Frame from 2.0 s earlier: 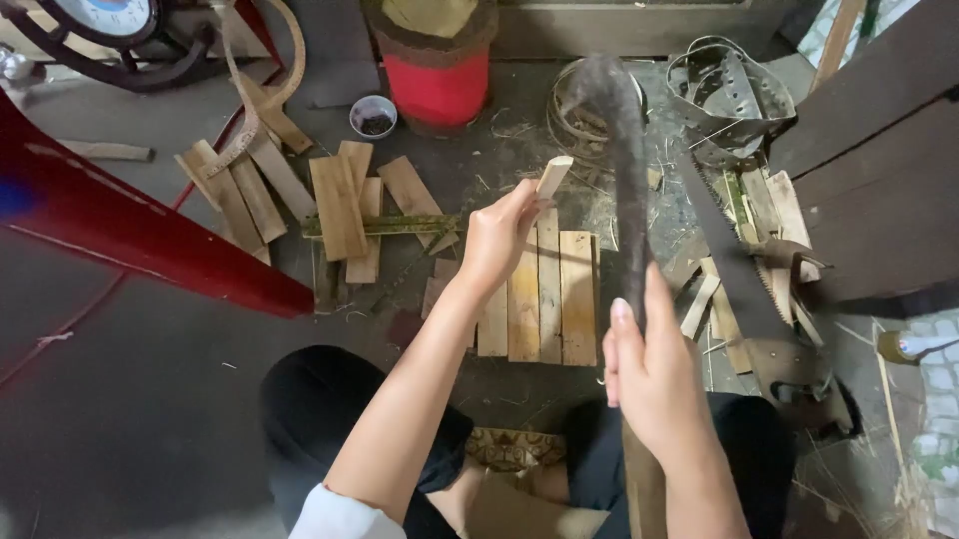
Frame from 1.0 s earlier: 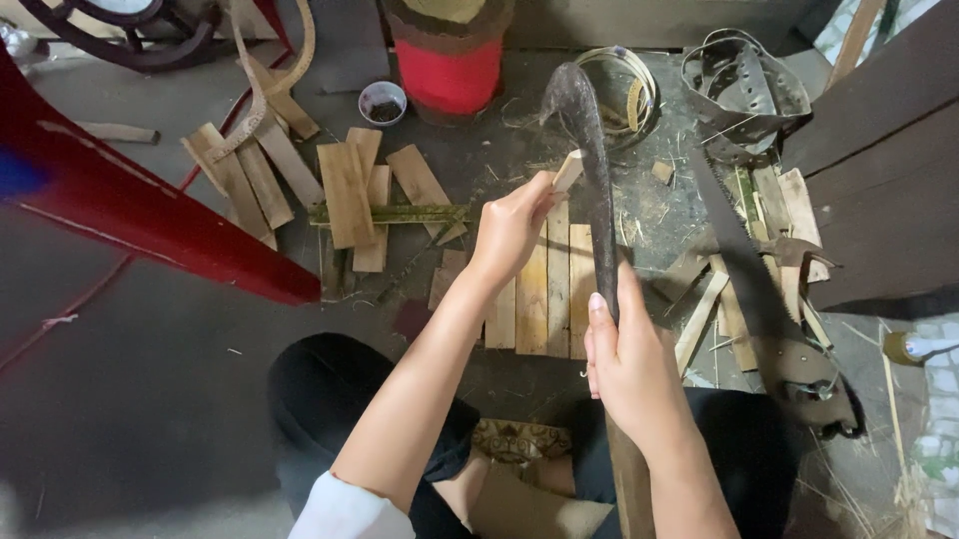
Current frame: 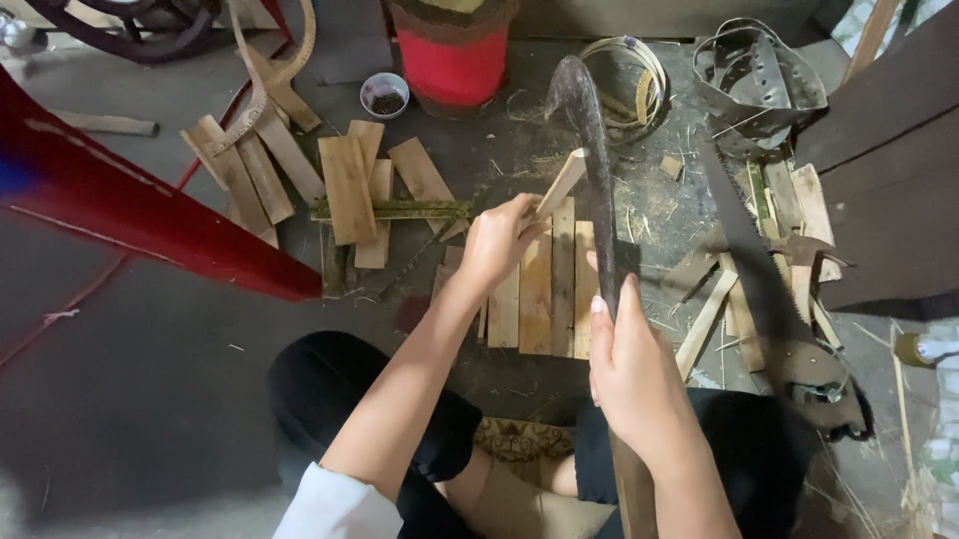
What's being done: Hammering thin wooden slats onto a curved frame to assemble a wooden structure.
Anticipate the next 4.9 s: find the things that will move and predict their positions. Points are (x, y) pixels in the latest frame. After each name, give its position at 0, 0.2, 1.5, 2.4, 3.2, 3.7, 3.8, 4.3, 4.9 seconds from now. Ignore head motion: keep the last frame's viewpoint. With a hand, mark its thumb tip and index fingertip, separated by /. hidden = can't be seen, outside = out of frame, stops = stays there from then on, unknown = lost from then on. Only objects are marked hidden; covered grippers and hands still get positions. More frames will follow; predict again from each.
hooked machete with wooden handle: (610, 287) (611, 282) (610, 270) (615, 271) (631, 256) (635, 272) (668, 279) (656, 262) (629, 261)
thin bamboo stick: (545, 207) (547, 206) (547, 204) (551, 202) (561, 190) (565, 189) (583, 172) (593, 165) (603, 126)
left hand: (543, 224)/(539, 201) (535, 219)/(523, 232) (539, 220)/(525, 226) (535, 218)/(525, 227) (529, 214)/(537, 212) (530, 212)/(532, 218) (555, 197)/(546, 203) (419, 318)/(402, 291) (434, 326)/(419, 308)
right hand: (596, 307)/(624, 275) (601, 300)/(602, 260) (597, 285)/(595, 251) (602, 287)/(595, 253) (614, 274)/(598, 264) (619, 292)/(599, 278) (646, 302)/(624, 274) (637, 282)/(613, 272) (615, 266)/(594, 275)

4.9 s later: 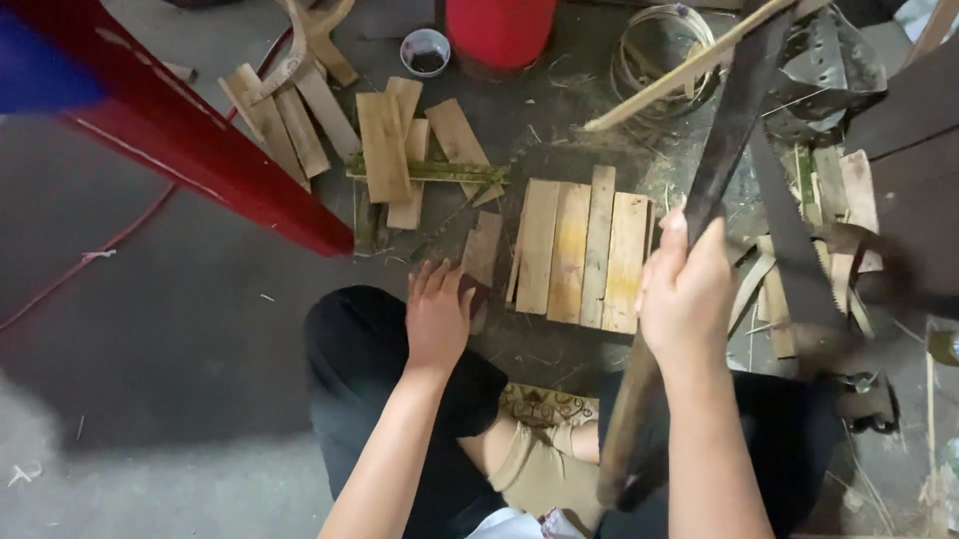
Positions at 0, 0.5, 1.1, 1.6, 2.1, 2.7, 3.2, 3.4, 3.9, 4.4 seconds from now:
hooked machete with wooden handle: (697, 217) (640, 232) (616, 259) (610, 281) (599, 370) (598, 381) (738, 360) (768, 384) (676, 351) (663, 367)
thin bamboo stick: (686, 72) (657, 89) (635, 88) (648, 89) (638, 195) (581, 211) (498, 253) (475, 263) (445, 261) (454, 274)
thin bamboo stick: hidden hidden (654, 83) (674, 78) (655, 188) (627, 194) (611, 275) (611, 275) (611, 275) (683, 315)
left hand: (472, 284)/(458, 265) (475, 284)/(461, 268) (481, 287)/(467, 271) (517, 253)/(508, 223) (628, 230)/(606, 243) (592, 233)/(594, 237) (518, 263)/(523, 241) (494, 271)/(488, 241) (465, 266)/(469, 241) (463, 268)/(472, 245)
right hand: (683, 221)/(656, 231) (622, 241)/(618, 243) (607, 245)/(614, 236) (606, 284)/(604, 281) (605, 394)/(589, 394) (599, 395)/(583, 368) (728, 357)/(702, 363) (758, 371)/(761, 375) (665, 340)/(693, 328) (659, 325)/(679, 318)

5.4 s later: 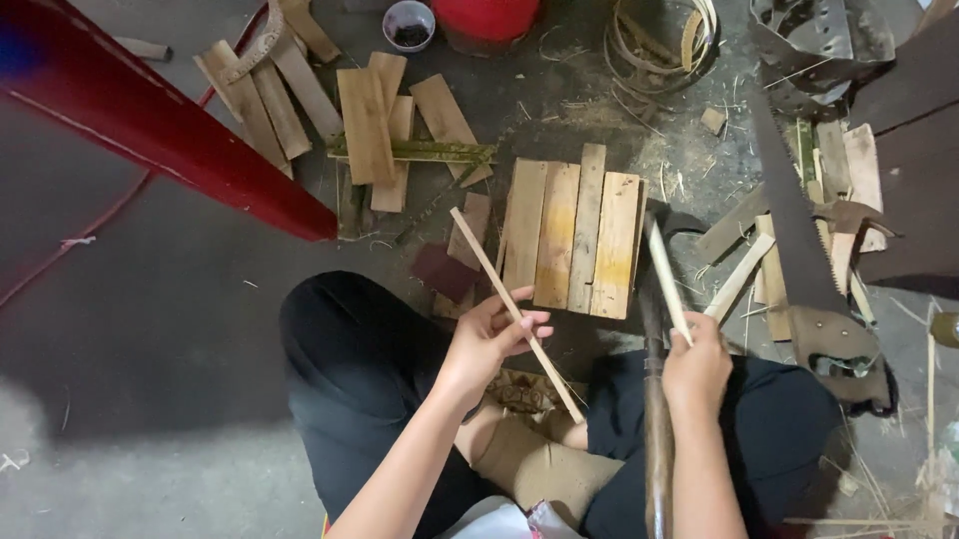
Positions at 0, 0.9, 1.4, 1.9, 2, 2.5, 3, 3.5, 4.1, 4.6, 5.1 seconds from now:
hooked machete with wooden handle: (653, 352) (653, 352) (653, 352) (653, 352) (652, 342) (657, 343) (684, 350) (680, 356) (657, 355) stops
thin bamboo stick: (515, 314) (542, 288) (561, 291) (399, 171) (399, 165) (421, 184) (441, 202) (437, 203) (424, 222) stops
thin bamboo stick: (674, 299) (560, 288) (546, 290) (406, 171) (402, 157) hidden hidden hidden hidden hidden hidden
wide flat wooden slat: (366, 126) (366, 126) (366, 126) (366, 126) (366, 126) (366, 126) (366, 126) (366, 126) (368, 124) (389, 128) (389, 128)
left hand: (530, 317)/(531, 291) (569, 312)/(569, 301) (578, 329)/(563, 319) (404, 210)/(390, 180) (399, 202)/(382, 167) (410, 217)/(388, 193) (429, 221)/(415, 185) (439, 233)/(448, 205) (389, 170)/(342, 149) (323, 120)/(284, 112) (306, 107)/(242, 115)
right hand: (678, 333)/(685, 320) (549, 366)/(562, 337) (564, 369)/(565, 344) (606, 364)/(629, 327) (628, 376)/(655, 334) (645, 380)/(665, 332) (670, 378)/(691, 335) (670, 400)/(683, 349) (639, 395)/(653, 352) (638, 390)/(657, 355) (638, 396)/(657, 360)

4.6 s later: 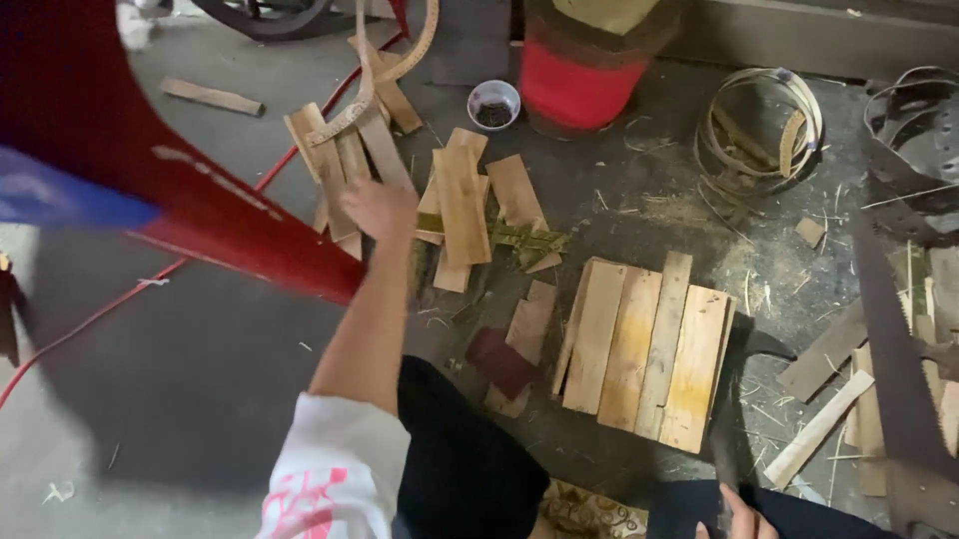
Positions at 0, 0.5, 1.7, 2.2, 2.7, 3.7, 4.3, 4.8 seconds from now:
hooked machete with wooden handle: (728, 487) (729, 488) (730, 484) (731, 480) (738, 499) (928, 504) outside outside
curved frame with attached slats: (360, 108) (360, 108) (365, 118) (367, 107) (375, 86) (612, 297) (669, 327) (709, 363)
left hand: (399, 195)/(362, 184) (383, 178)/(321, 182) (368, 200)/(339, 171) (365, 209)/(338, 170) (371, 210)/(348, 172) (562, 416)/(563, 373) (618, 430)/(598, 383) (664, 471)/(656, 410)
right hand: (699, 525)/(724, 486) (698, 529)/(723, 490) (698, 525)/(721, 492) (700, 518)/(719, 485) (711, 532)/(727, 483) (943, 535)/(932, 475) (652, 502)/(636, 448) (689, 472)/(661, 432)

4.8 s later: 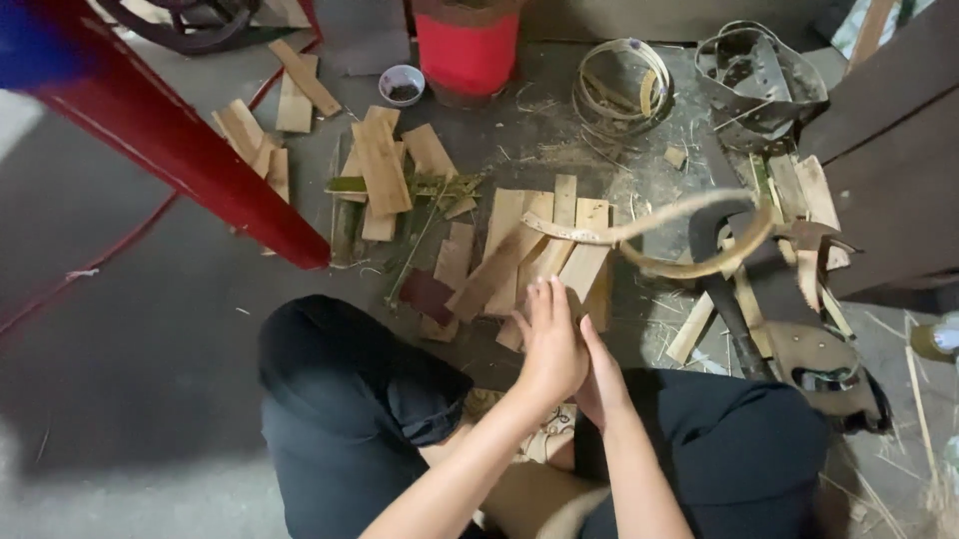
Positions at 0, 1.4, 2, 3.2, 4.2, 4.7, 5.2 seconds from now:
left hand: (573, 336)/(555, 279) (526, 330)/(507, 333) (527, 336)/(475, 314) (591, 296)/(577, 257) (594, 296)/(578, 257) (591, 296)/(577, 257) (590, 295)/(582, 248)
right hand: (579, 307)/(563, 298) (565, 341)/(618, 296) (574, 342)/(624, 311) (601, 260)/(591, 236) (677, 171)/(727, 146) (645, 221)/(697, 189) (574, 288)/(602, 260)

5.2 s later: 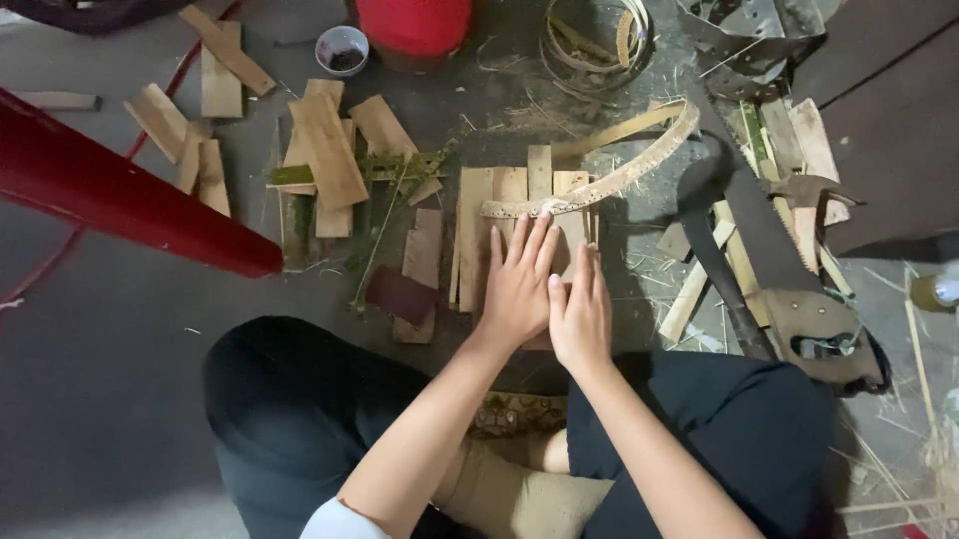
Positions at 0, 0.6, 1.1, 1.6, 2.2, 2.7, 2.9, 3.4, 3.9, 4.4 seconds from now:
left hand: (570, 285)/(557, 231) (555, 337)/(576, 281) (536, 348)/(555, 276) (472, 316)/(440, 308) (498, 320)/(477, 323) (512, 322)/(492, 319) (511, 324)/(496, 321) (506, 321)/(474, 325) (527, 266)/(500, 227) (523, 254)/(506, 213)
right hand: (551, 279)/(580, 244) (604, 315)/(597, 316) (586, 325)/(583, 332) (596, 313)/(593, 329) (582, 330)/(587, 328) (576, 335)/(583, 330) (580, 332)/(585, 327) (581, 333)/(586, 332) (535, 296)/(546, 256) (519, 258)/(533, 215)

